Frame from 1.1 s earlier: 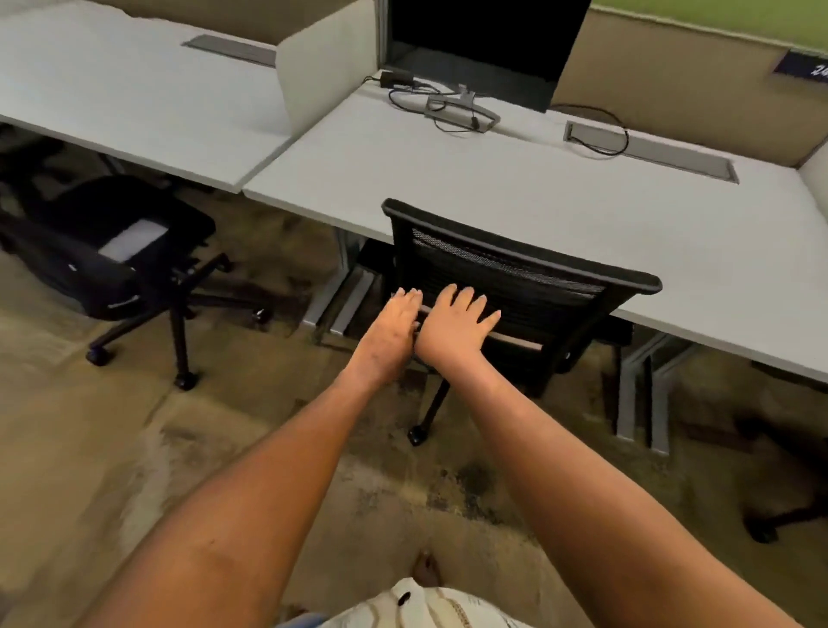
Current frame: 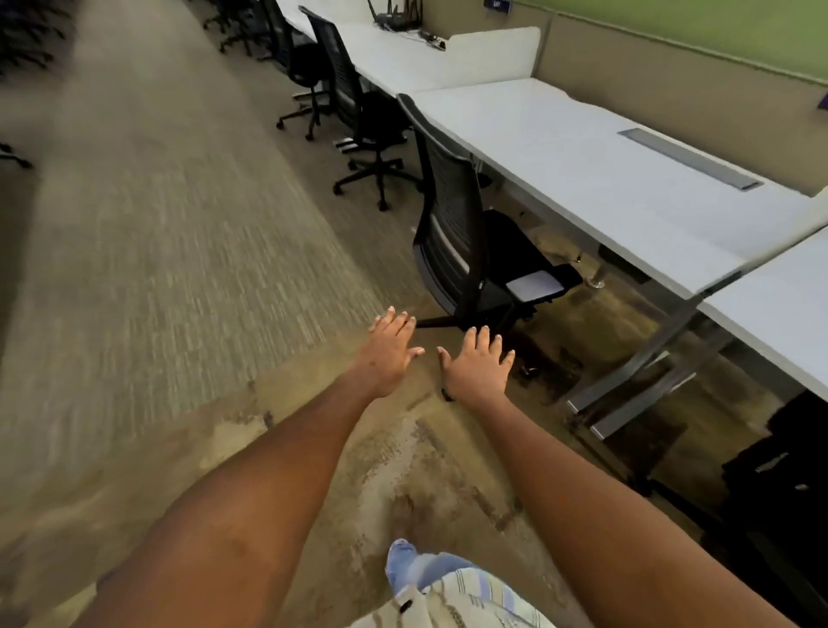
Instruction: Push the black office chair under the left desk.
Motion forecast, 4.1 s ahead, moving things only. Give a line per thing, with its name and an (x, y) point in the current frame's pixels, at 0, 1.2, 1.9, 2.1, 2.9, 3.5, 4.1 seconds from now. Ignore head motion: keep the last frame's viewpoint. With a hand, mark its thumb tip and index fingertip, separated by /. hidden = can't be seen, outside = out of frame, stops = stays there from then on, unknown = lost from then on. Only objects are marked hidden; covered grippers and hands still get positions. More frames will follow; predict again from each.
black mesh-back office chair: (468, 253) (463, 250) (472, 254) (477, 249) (484, 238) (487, 232) (486, 225)
left hand: (416, 342)/(406, 308) (398, 142)/(410, 104) (426, 117)/(430, 110) (437, 117)/(438, 110) (456, 106)/(448, 104) (462, 100)/(458, 100) (458, 99)/(453, 95)
right hand: (438, 345)/(472, 327) (419, 138)/(454, 141) (437, 119)/(460, 140) (449, 120)/(471, 138) (471, 111)/(493, 124) (477, 103)/(497, 121) (475, 101)/(501, 115)

